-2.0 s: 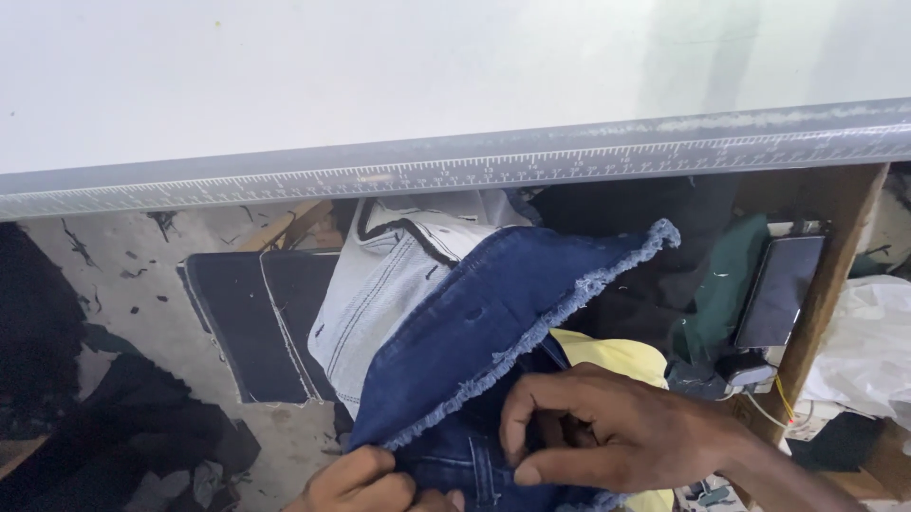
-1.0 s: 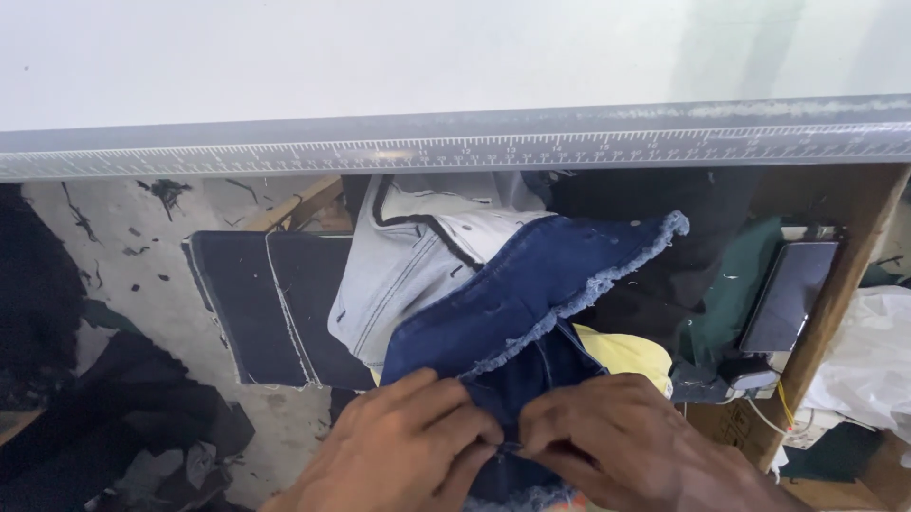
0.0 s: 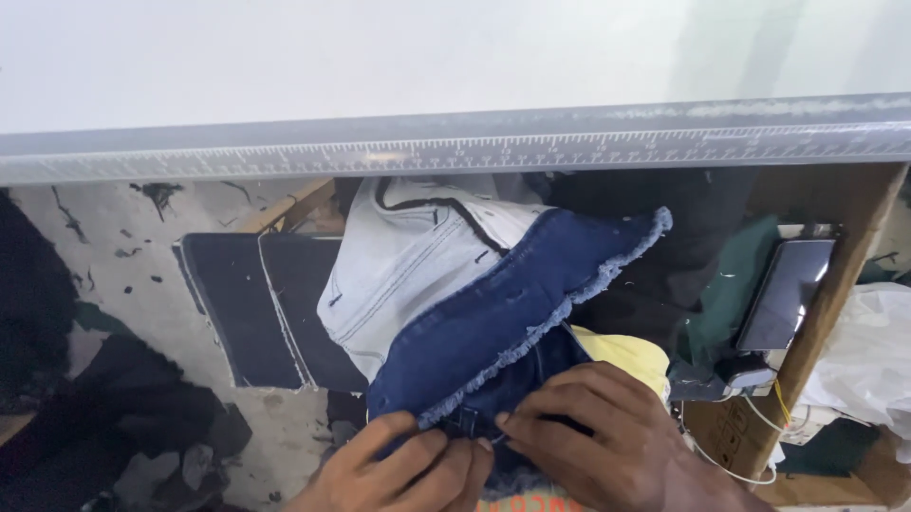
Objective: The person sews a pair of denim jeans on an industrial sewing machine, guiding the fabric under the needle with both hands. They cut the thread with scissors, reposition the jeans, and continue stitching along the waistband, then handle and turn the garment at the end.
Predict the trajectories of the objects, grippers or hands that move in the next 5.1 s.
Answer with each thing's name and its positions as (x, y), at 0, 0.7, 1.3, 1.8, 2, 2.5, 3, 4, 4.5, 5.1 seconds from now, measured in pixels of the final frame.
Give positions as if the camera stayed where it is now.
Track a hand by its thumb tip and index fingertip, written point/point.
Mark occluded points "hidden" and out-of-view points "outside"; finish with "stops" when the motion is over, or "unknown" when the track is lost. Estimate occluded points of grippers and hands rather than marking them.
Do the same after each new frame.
blue denim jeans with frayed waistband: (467, 324) (472, 313) (473, 312) (473, 303) (469, 306) (472, 303) (472, 339) (471, 308) (467, 303) (477, 333)
left hand: (464, 453)/(480, 449) (470, 457)/(487, 445) (463, 449)/(480, 420) (483, 430)/(474, 418) (471, 421)/(466, 412) (465, 468)/(474, 400) (400, 449)/(414, 397) (470, 398)/(440, 380) (469, 377)/(416, 358) (480, 324)/(411, 375)
right hand: (524, 451)/(509, 416) (523, 436)/(525, 421) (519, 442)/(514, 417) (515, 430)/(520, 409) (531, 473)/(509, 418) (562, 458)/(529, 373) (643, 474)/(563, 422) (527, 293)/(521, 321) (516, 378)/(506, 324) (508, 385)/(504, 336)

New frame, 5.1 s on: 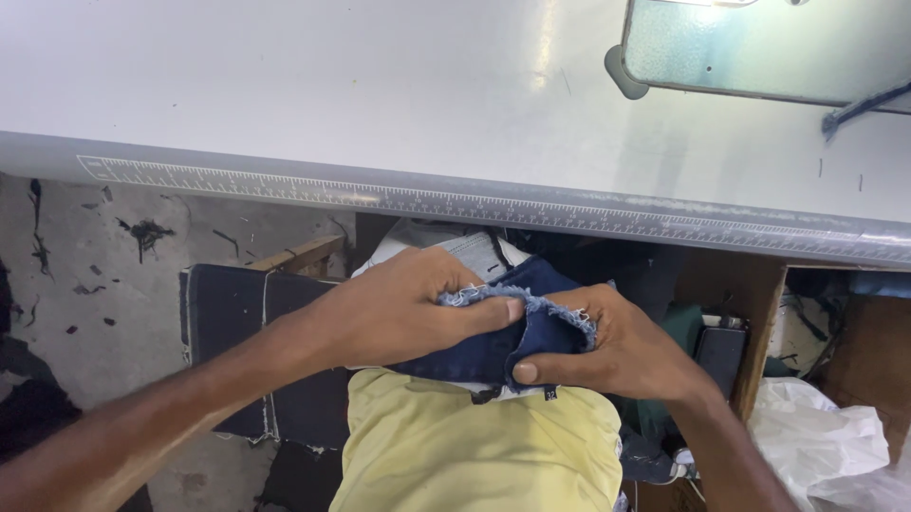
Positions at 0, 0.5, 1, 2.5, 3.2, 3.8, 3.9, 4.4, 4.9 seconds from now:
blue denim jeans with frayed waistband: (501, 330) (497, 331) (484, 289) (484, 303) (516, 306) (522, 304) (527, 305) (523, 311) (547, 294)
left hand: (515, 309)/(453, 355) (516, 299)/(489, 311) (510, 377)/(506, 332) (528, 442)/(551, 420) (565, 436)/(582, 419) (525, 397)/(518, 346) (524, 382)/(524, 354) (507, 342)/(511, 337) (532, 347)/(536, 330)
right hand: (520, 374)/(512, 345) (548, 309)/(536, 335) (569, 303)/(548, 337) (525, 330)/(584, 370) (578, 305)/(560, 354) (578, 333)/(551, 353) (575, 350)/(553, 352) (574, 371)/(569, 333) (561, 397)/(635, 341)

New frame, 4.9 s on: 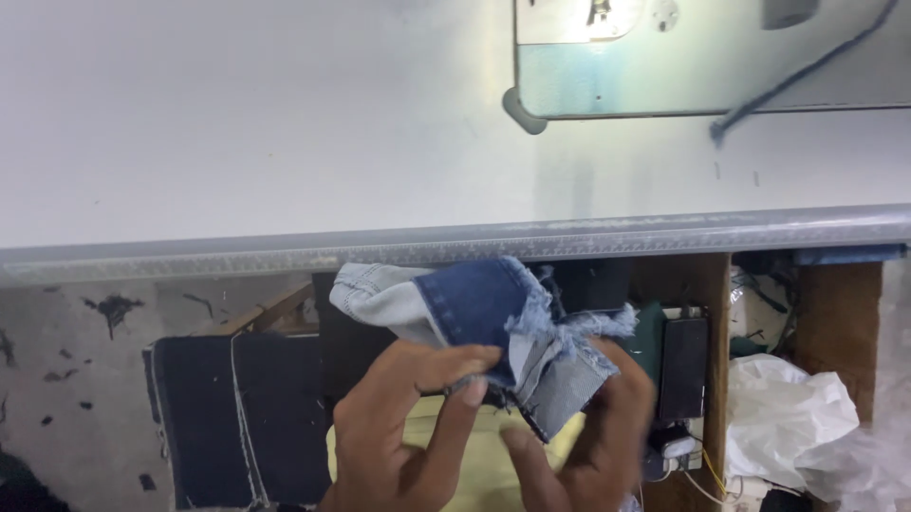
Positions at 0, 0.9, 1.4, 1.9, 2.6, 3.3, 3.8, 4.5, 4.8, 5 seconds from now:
blue denim jeans with frayed waistband: (487, 324) (507, 375) (503, 352) (495, 343) (489, 347) (488, 344) (496, 339) (519, 369) (489, 327) (481, 343)
left hand: (472, 382)/(473, 366) (433, 387)/(456, 384) (478, 422)/(489, 426) (506, 445)/(510, 439) (505, 495)/(503, 454) outside/(527, 484) (546, 479)/(534, 442) (494, 485)/(519, 473) (554, 504)/(615, 494) outside
right hand: (517, 420)/(582, 353) (593, 387)/(565, 379) (571, 393)/(545, 397) (554, 417)/(536, 416) outside/(552, 486) outside/(550, 422) (573, 494)/(571, 438) outside outside outside

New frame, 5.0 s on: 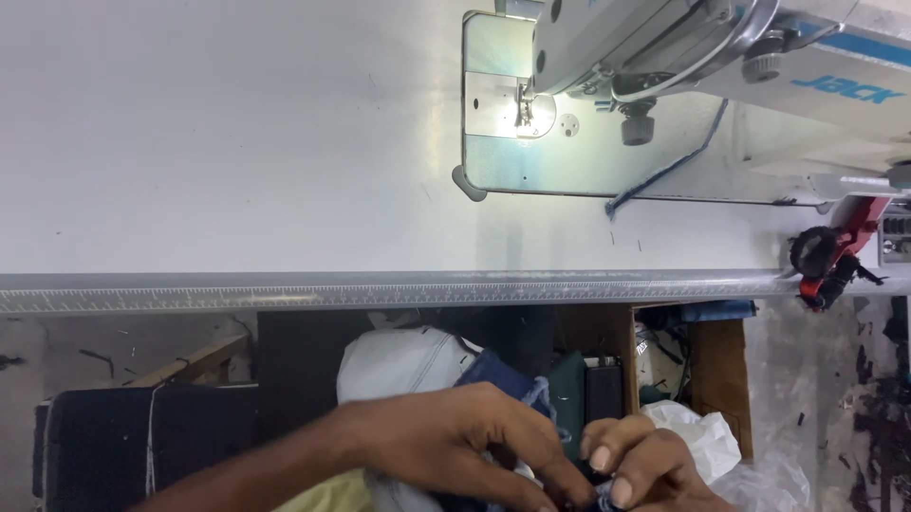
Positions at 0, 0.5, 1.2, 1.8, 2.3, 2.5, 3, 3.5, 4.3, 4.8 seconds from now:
blue denim jeans with frayed waistband: (455, 373) (458, 357) (489, 468) (524, 454) (497, 434) (490, 433) (497, 424) (480, 409) (480, 427) (388, 375)
left hand: outside/(577, 503) (556, 465)/(560, 450) (530, 451)/(568, 417) (542, 470)/(526, 430) (530, 411)/(557, 381) (523, 401)/(550, 379) (543, 395)/(513, 355) (493, 364)/(466, 349) (520, 379)/(506, 348) (535, 393)/(535, 364)
right hand: outside (630, 492)/(617, 482) (592, 451)/(573, 454) (592, 438)/(568, 443) (610, 415)/(586, 414) (605, 411)/(584, 420) (618, 392)/(582, 392) (538, 382)/(521, 386) (567, 470)/(550, 446) (554, 480)/(531, 454)

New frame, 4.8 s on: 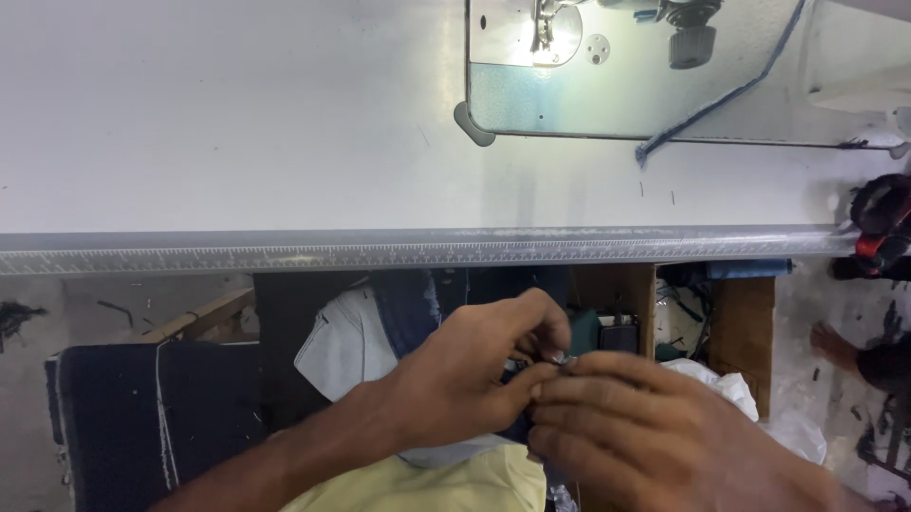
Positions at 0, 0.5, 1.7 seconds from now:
blue denim jeans with frayed waistband: (391, 348) (413, 340) (460, 324)
left hand: (554, 375)/(555, 343) (552, 384)/(524, 368) (553, 403)/(546, 393)
right hand: (570, 467)/(546, 438) (561, 428)/(570, 421) (561, 430)/(581, 430)

